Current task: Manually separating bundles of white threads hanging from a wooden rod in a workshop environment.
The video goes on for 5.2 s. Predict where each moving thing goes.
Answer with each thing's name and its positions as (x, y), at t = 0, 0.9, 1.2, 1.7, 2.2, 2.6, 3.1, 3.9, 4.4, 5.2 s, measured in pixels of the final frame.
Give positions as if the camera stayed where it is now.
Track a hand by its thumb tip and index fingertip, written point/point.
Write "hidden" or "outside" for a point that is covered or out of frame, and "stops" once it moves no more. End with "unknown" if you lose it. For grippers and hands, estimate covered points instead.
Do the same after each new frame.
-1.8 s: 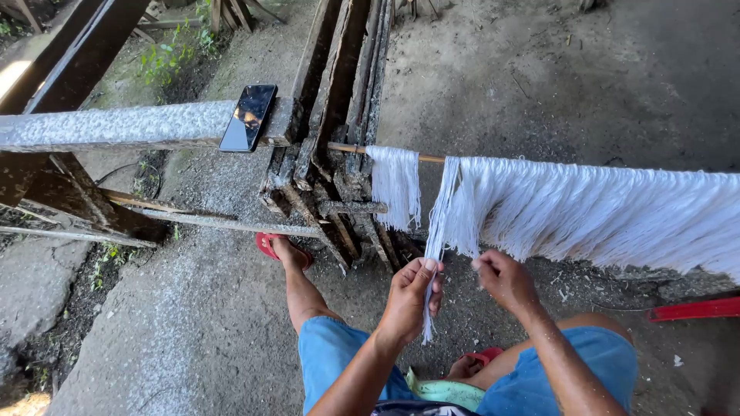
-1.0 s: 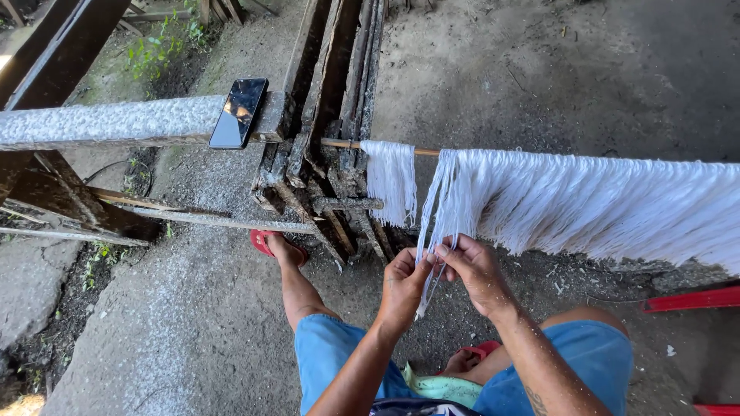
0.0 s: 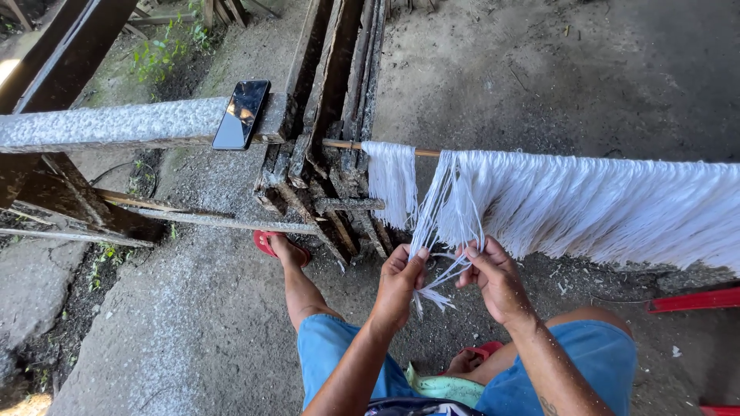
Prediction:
bunch of long white threads: (445, 214) (446, 217) (444, 215) (446, 216) (450, 217) (450, 215) (450, 217) (460, 211) (466, 213) (443, 204)
left hand: (424, 250)/(424, 259) (426, 277)/(433, 284) (428, 279)/(432, 278) (413, 273)/(418, 284) (426, 278)/(435, 288) (440, 259)/(442, 272) (449, 282)/(445, 282) (425, 262)/(425, 269) (420, 275)/(419, 284) (403, 177)/(407, 169)
right hand: (469, 248)/(467, 251) (453, 260)/(445, 272) (454, 254)/(441, 262) (459, 260)/(455, 263) (464, 264)/(454, 263) (465, 260)/(458, 279) (437, 247)/(440, 252) (467, 239)/(473, 245) (472, 248)/(471, 239) (458, 269)/(459, 259)

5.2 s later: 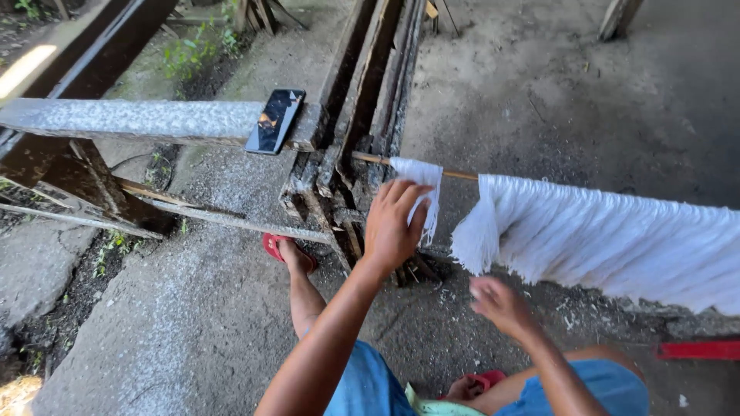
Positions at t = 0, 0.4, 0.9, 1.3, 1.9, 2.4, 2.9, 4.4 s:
bunch of long white threads: (476, 229) (476, 229) (463, 219) (469, 221) (474, 244) (485, 259) (479, 251) (479, 239)
small white thread bundle: (421, 194) (425, 205) (419, 211) (415, 223) (409, 204) stops
left hand: (428, 200)/(432, 191) (425, 173)/(432, 167) (439, 183)/(432, 165) (430, 183)/(430, 167) (459, 245)/(456, 226) (450, 262)/(457, 250) (475, 263)/(477, 261) (469, 261)/(486, 268)
right hand: (470, 294)/(471, 284) (446, 184)/(444, 178) (449, 187)/(450, 188) (462, 201)/(453, 203) (453, 279)/(446, 286) (481, 300)/(468, 306) (465, 305)/(467, 325) (491, 239)/(491, 241)

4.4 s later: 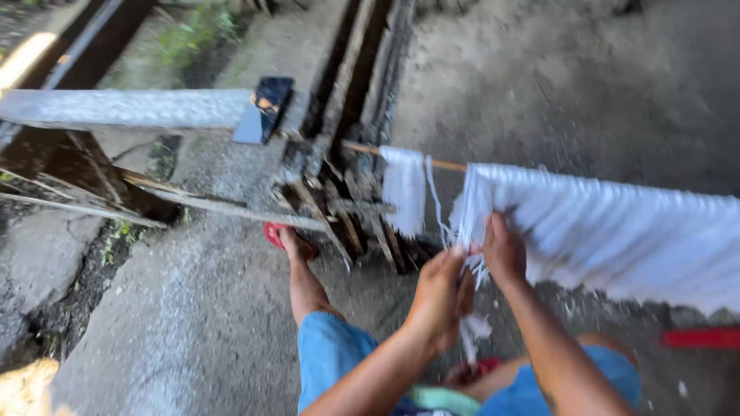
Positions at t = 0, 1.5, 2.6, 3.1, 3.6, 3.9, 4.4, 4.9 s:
bunch of long white threads: (472, 225) (457, 229) (446, 241) (455, 226) (460, 227) (455, 225) (459, 229) (461, 228)
left hand: (461, 247)/(479, 254) (443, 266)/(440, 272) (445, 276)/(438, 279) (440, 265)/(442, 268) (446, 264)/(446, 268) (413, 247)/(419, 250) (444, 270)/(444, 276) (421, 262)/(424, 268)
right hand: (490, 223)/(490, 226) (491, 276)/(481, 282) (494, 264)/(494, 266) (459, 259)/(459, 260) (448, 257)/(450, 259) (483, 253)/(484, 258) (455, 262)/(454, 262) (470, 260)/(471, 268)

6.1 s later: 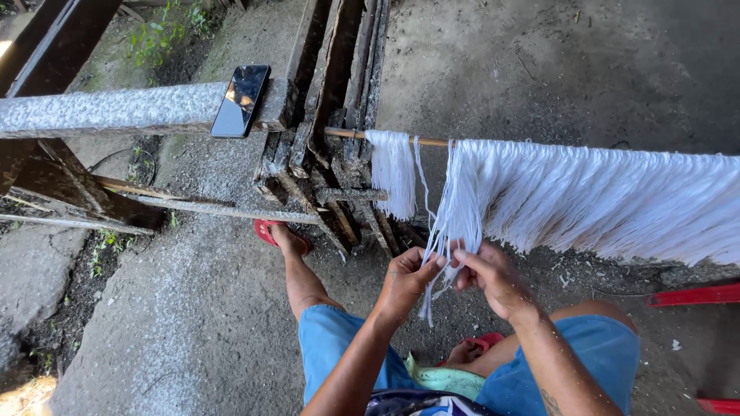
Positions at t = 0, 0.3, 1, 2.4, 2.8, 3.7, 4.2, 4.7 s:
left hand: (445, 258)/(440, 266) (436, 256)/(430, 265) (445, 265)/(446, 265) (454, 278)/(449, 273) (449, 293)/(446, 292) (447, 273)/(445, 280) (433, 269)/(438, 279) (441, 264)/(443, 265)
right hand: (453, 251)/(453, 254) (455, 246)/(458, 249) (449, 236)/(450, 241) (448, 263)/(448, 252) (449, 284)/(446, 268) (437, 252)/(439, 252) (458, 249)/(461, 251) (439, 246)/(441, 247)

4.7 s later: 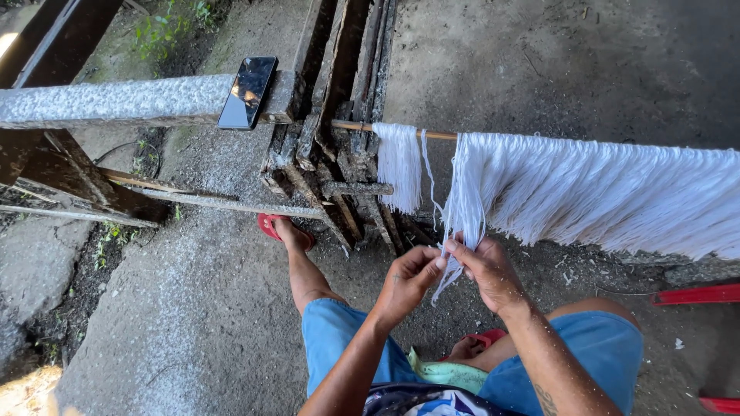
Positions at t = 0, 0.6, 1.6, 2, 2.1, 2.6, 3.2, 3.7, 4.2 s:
bunch of long white threads: (464, 206) (466, 205) (468, 217) (506, 209) (499, 202) (463, 195) stops
left hand: (448, 260)/(449, 261) (435, 237)/(437, 236) (436, 282)/(445, 299) (453, 293)/(465, 311) (447, 299)/(465, 310) (367, 294)/(374, 284) (411, 254)/(417, 253) (431, 247)/(433, 252) (356, 132)/(358, 113)
right hand: (445, 241)/(448, 243) (451, 243)/(455, 245) (462, 254)/(447, 250) (518, 248)/(522, 271) (507, 248)/(507, 256) (465, 281)/(481, 293) (429, 226)/(418, 233) (433, 305)/(427, 319) (662, 208)/(648, 203)

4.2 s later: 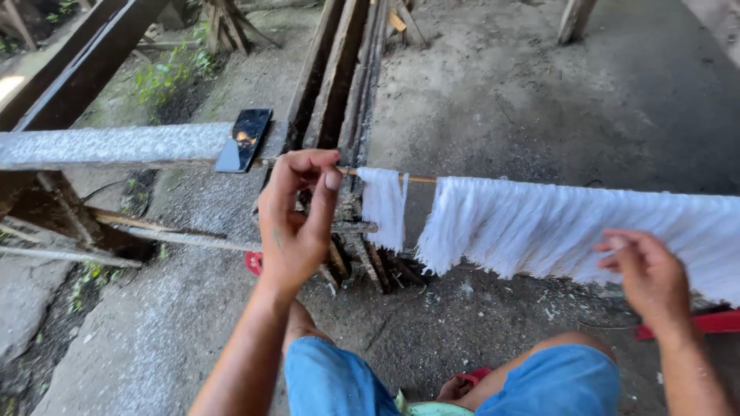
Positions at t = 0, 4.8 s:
left hand: (333, 176)/(336, 161) (252, 169)/(219, 147)

